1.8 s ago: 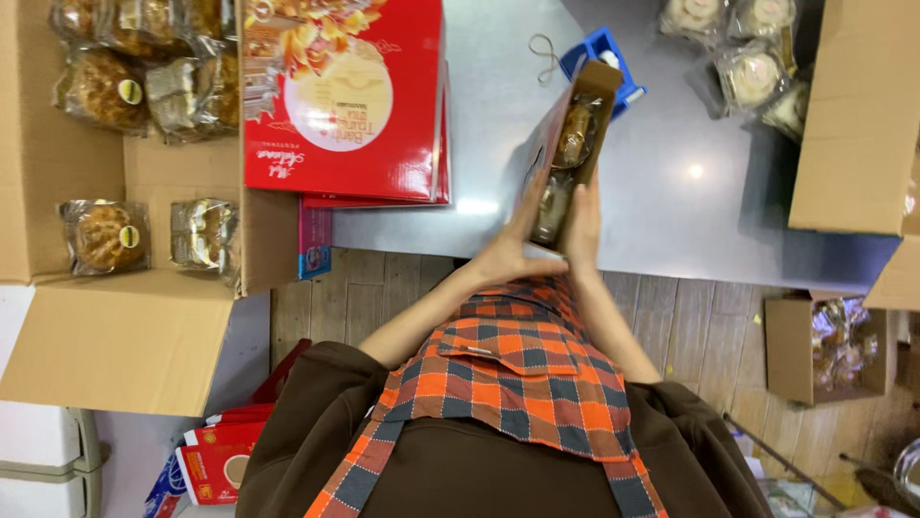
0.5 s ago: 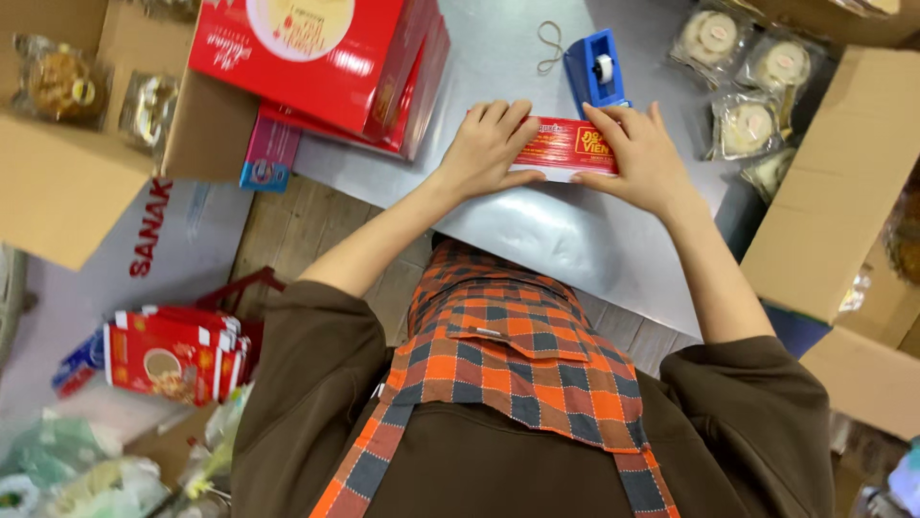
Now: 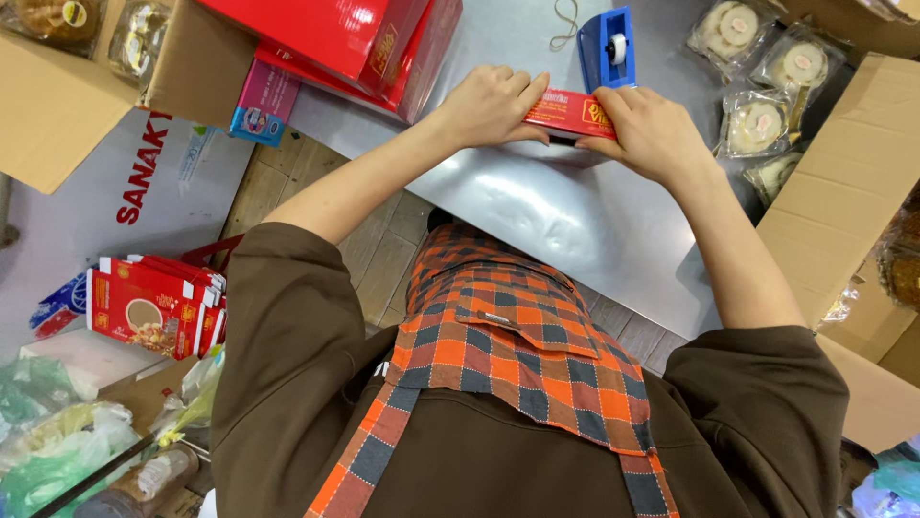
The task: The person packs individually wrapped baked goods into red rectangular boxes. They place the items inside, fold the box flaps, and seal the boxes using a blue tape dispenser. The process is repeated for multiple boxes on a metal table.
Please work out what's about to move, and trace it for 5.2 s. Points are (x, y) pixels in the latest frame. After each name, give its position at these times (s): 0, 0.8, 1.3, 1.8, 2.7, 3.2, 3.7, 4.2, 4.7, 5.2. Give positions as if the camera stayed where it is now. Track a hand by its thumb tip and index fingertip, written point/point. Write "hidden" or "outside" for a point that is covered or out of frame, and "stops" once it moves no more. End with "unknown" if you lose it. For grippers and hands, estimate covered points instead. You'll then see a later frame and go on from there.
red mooncake box: (563, 115) (558, 120) (511, 121) (518, 113) (515, 107) (500, 128) (531, 103) (539, 100) (561, 87) (559, 84)
left hand: (543, 145)/(542, 74) (602, 146)/(601, 75) (563, 124)/(531, 67) (565, 117)/(533, 59) (534, 111)/(578, 81) (530, 133)/(566, 98) (583, 107)/(572, 42) (576, 88)/(583, 37) (525, 149)/(511, 116) (520, 150)/(525, 116)
right hand: (580, 150)/(601, 97) (636, 117)/(642, 56) (630, 87)/(631, 91) (648, 109)/(664, 105) (580, 98)/(578, 117) (553, 128)/(551, 148) (637, 73)/(645, 70) (635, 113)/(644, 113) (570, 135)/(572, 134) (539, 129)/(544, 137)

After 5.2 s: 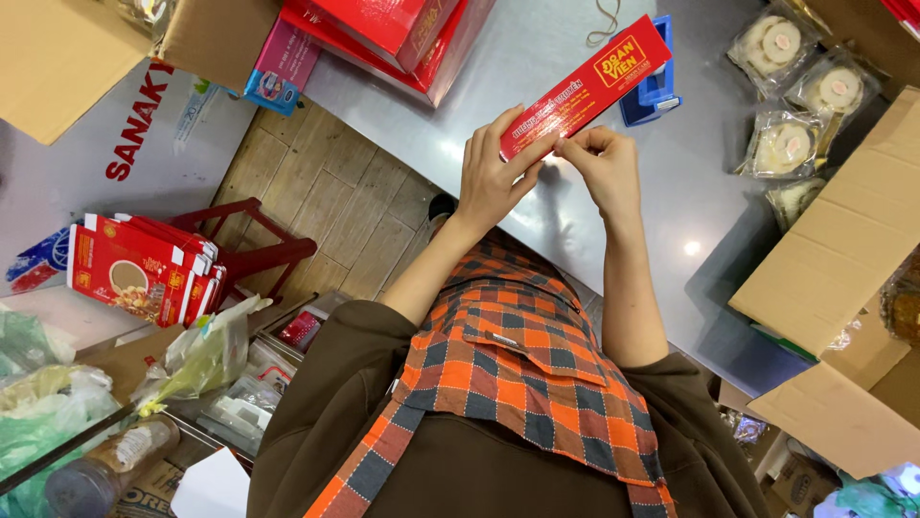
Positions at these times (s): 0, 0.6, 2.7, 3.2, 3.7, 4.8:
red mooncake box: (582, 91) (589, 100) outside outside stops
right hand: (560, 142)/(564, 150) (562, 154)/(568, 161) (418, 28)/outside (652, 158)/(661, 134) (651, 199)/(653, 183) (670, 189)/(664, 177)

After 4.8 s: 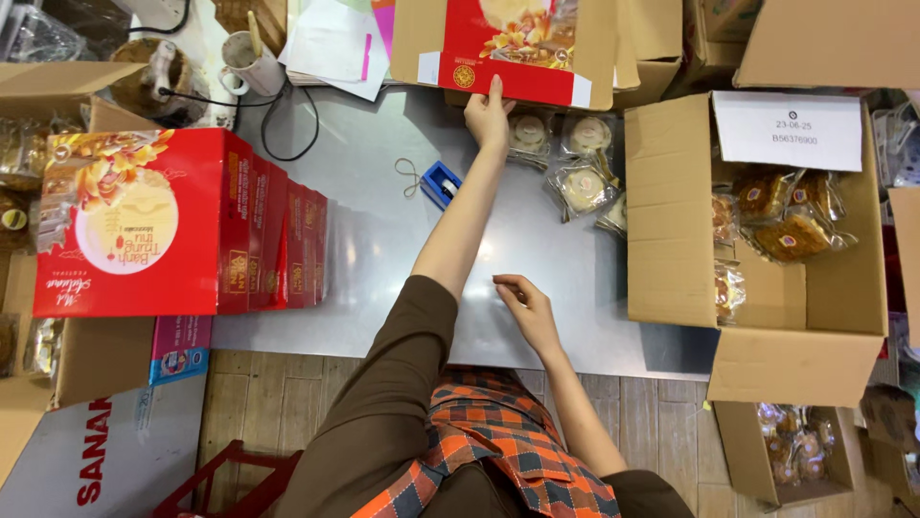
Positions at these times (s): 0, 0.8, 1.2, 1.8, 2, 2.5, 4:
red mooncake box: (506, 40) (442, 318) (473, 318) (448, 339) (445, 360) (434, 394) (383, 339)
left hand: (494, 77)/(500, 80) (455, 229)/(456, 197) (492, 303)/(469, 225) (398, 303)/(378, 239) (388, 275)/(384, 269) (385, 299)/(383, 310) (445, 328)/(417, 275)
right hand: (500, 288)/(495, 279) (489, 266)/(485, 244) (489, 263)/(511, 240) (531, 276)/(541, 232) (521, 278)/(520, 259) (497, 294)/(501, 298) (480, 218)/(486, 207)

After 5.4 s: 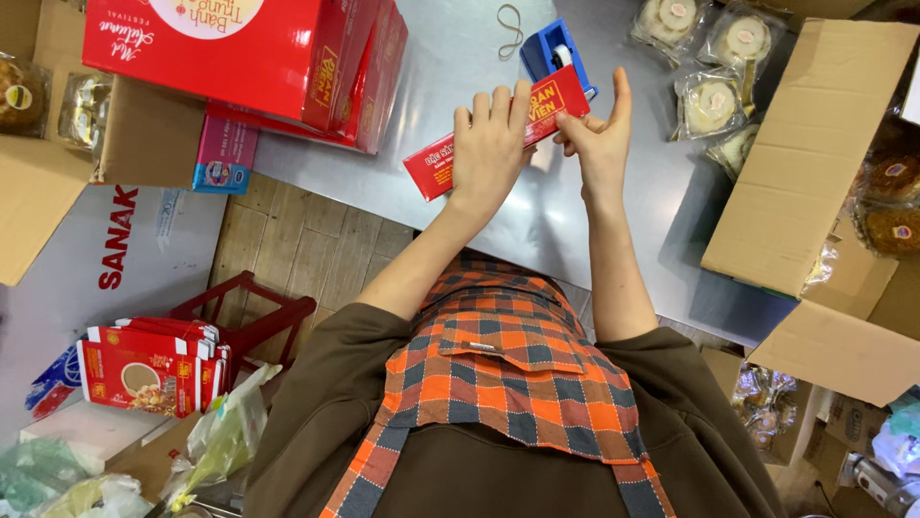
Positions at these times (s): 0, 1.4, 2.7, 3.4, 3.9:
red mooncake box: (496, 134) (488, 106) (504, 96) (492, 93) (467, 85)
left hand: (526, 148)/(519, 82) (442, 169)/(407, 104) (465, 166)/(469, 140) (458, 147)/(440, 134) (463, 137)/(416, 71)
right hand: (561, 114)/(620, 67) (580, 100)/(596, 84) (485, 143)/(483, 148) (490, 170)/(492, 172) (512, 165)/(504, 160)

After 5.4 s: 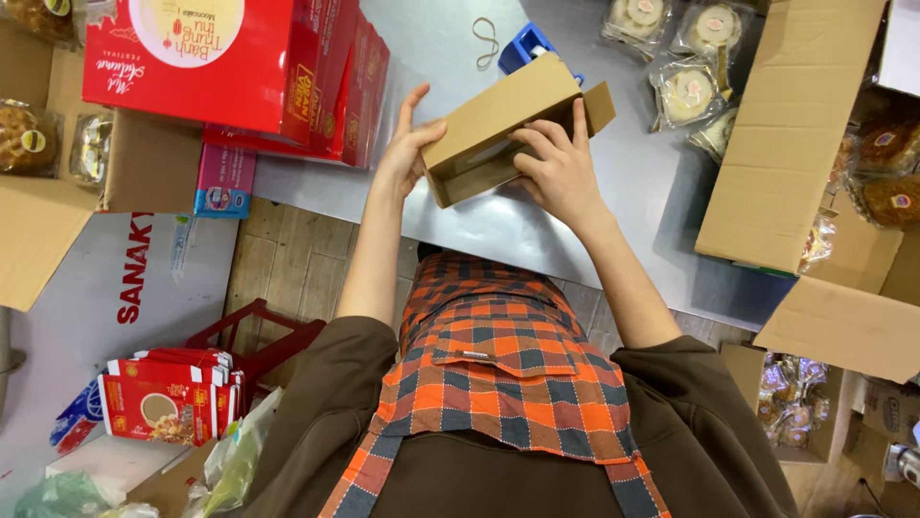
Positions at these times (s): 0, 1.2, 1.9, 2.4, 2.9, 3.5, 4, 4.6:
red mooncake box: (510, 132) (554, 157) (583, 190) (633, 276) (625, 293) (617, 282) (620, 185) (640, 208)
wrapped brown mooncake: (891, 200) (891, 200) (891, 200) (891, 200) (889, 231) outside (780, 153) (704, 160)
wrapped brown mooncake: (885, 142) (885, 142) (885, 142) (885, 142) (885, 142) outside (725, 280) (651, 261)
left hand: (441, 122)/(434, 90) (546, 194)/(510, 161) (576, 192)/(565, 171) (574, 223)/(562, 211) (605, 243)/(598, 191) (593, 226)/(584, 209) (625, 153)/(615, 165) (662, 196)/(650, 216)
right hand: (516, 181)/(524, 169) (672, 109)/(619, 117) (817, 174)/(817, 176) (900, 186)/outside (894, 190)/(910, 207) outside (874, 189)/(828, 198) (729, 159)/(739, 173)

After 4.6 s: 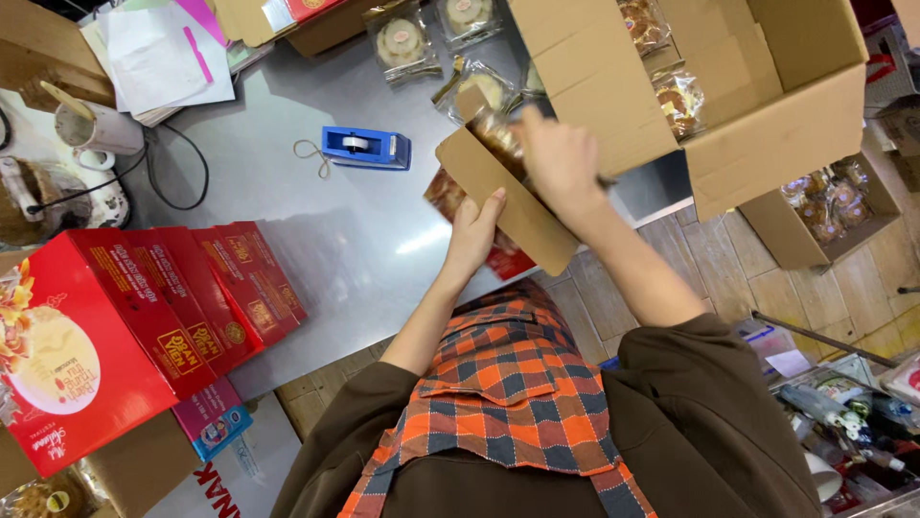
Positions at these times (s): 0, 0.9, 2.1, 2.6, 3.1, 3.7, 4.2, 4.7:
red mooncake box: (503, 201) (444, 243) (390, 262) (416, 233) stops
wrapped white mooncake: (482, 91) (471, 105) (339, 282) hidden hidden hidden hidden hidden
wrapped brown mooncake: (503, 144) (445, 213) hidden hidden hidden hidden hidden hidden
wrapped brown mooncake: (531, 242) (477, 264) hidden hidden hidden hidden hidden hidden
wrapped brown mooncake with yellow sticker: (79, 508) (79, 508) (79, 508) (202, 399) (175, 404) (163, 375) (76, 440) (24, 510)
left hand: (496, 194)/(505, 209) (408, 249)/(421, 245) (347, 289)/(353, 289) (236, 374)/(207, 366) (210, 354)/(199, 335) (210, 350)/(178, 311) (135, 396)/(123, 370) (213, 385)/(167, 360)
right hand: (519, 129)/(537, 129) (485, 102)/(492, 119) (388, 292)/(345, 261) (319, 467)/(292, 451) (174, 375)/(125, 387) (249, 378)/(194, 371) (106, 396)/(99, 372) (119, 446)/(90, 420)

